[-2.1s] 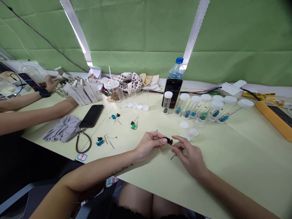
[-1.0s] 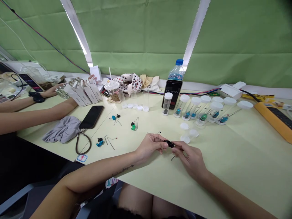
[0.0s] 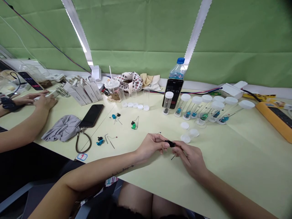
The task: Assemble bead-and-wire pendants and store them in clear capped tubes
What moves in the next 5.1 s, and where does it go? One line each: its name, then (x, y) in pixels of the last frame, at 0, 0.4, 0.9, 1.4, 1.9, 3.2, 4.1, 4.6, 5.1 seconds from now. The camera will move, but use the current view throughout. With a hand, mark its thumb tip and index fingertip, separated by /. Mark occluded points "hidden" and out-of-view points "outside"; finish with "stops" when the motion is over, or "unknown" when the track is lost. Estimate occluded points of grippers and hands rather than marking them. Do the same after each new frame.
black bead-and-wire pendant: (171, 144) (170, 142) (171, 143) (171, 143) (171, 143) (171, 144) (167, 138) (171, 146) (183, 141)
left hand: (171, 145)/(169, 145) (170, 142)/(168, 142) (171, 143)/(169, 143) (171, 144)/(169, 144) (171, 144)/(169, 144) (174, 149)/(171, 144) (168, 137)/(172, 136) (173, 145)/(178, 147) (173, 141)/(174, 138)
right hand: (176, 148)/(172, 145) (175, 147)/(173, 142) (175, 148)/(173, 142) (175, 148)/(173, 144) (175, 148)/(172, 144) (174, 150)/(172, 147) (187, 144)/(181, 142) (187, 141)/(180, 139) (204, 145)/(198, 149)

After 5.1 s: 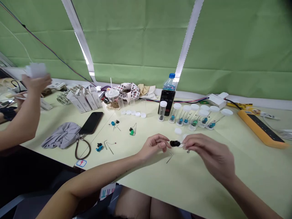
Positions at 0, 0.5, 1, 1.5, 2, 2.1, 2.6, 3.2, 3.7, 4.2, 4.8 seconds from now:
black bead-and-wire pendant: (175, 144) (191, 126) (178, 132) (174, 137) (166, 139) (166, 138) (163, 135) (164, 137) (166, 137) (165, 138) (164, 139)
bent metal wire pin: (169, 159) (169, 159) (169, 159) (169, 159) (169, 159) (169, 159) (169, 159) (173, 143) (176, 129) (171, 132) hidden
clear plastic tube: (183, 134) (183, 134) (176, 134) (173, 138) (169, 136) (168, 135) (164, 130) (165, 131) (169, 134) stops
left hand: (167, 145)/(169, 142) (191, 147)/(184, 126) (177, 141)/(176, 125) (174, 142)/(178, 133) (173, 141)/(172, 126) (174, 142)/(172, 126) (168, 133)/(165, 123) (169, 133)/(164, 123) (175, 141)/(170, 131) (172, 137)/(172, 129) (170, 135)/(168, 126)
right hand: (190, 146)/(186, 150) (200, 115)/(197, 120) (185, 124)/(184, 129) (180, 127)/(182, 131) (178, 129)/(177, 134) (178, 130)/(178, 137) (174, 151)/(173, 156) (168, 157)/(171, 166) (184, 127)/(183, 128) (185, 125)/(181, 124) (185, 137)/(185, 137)

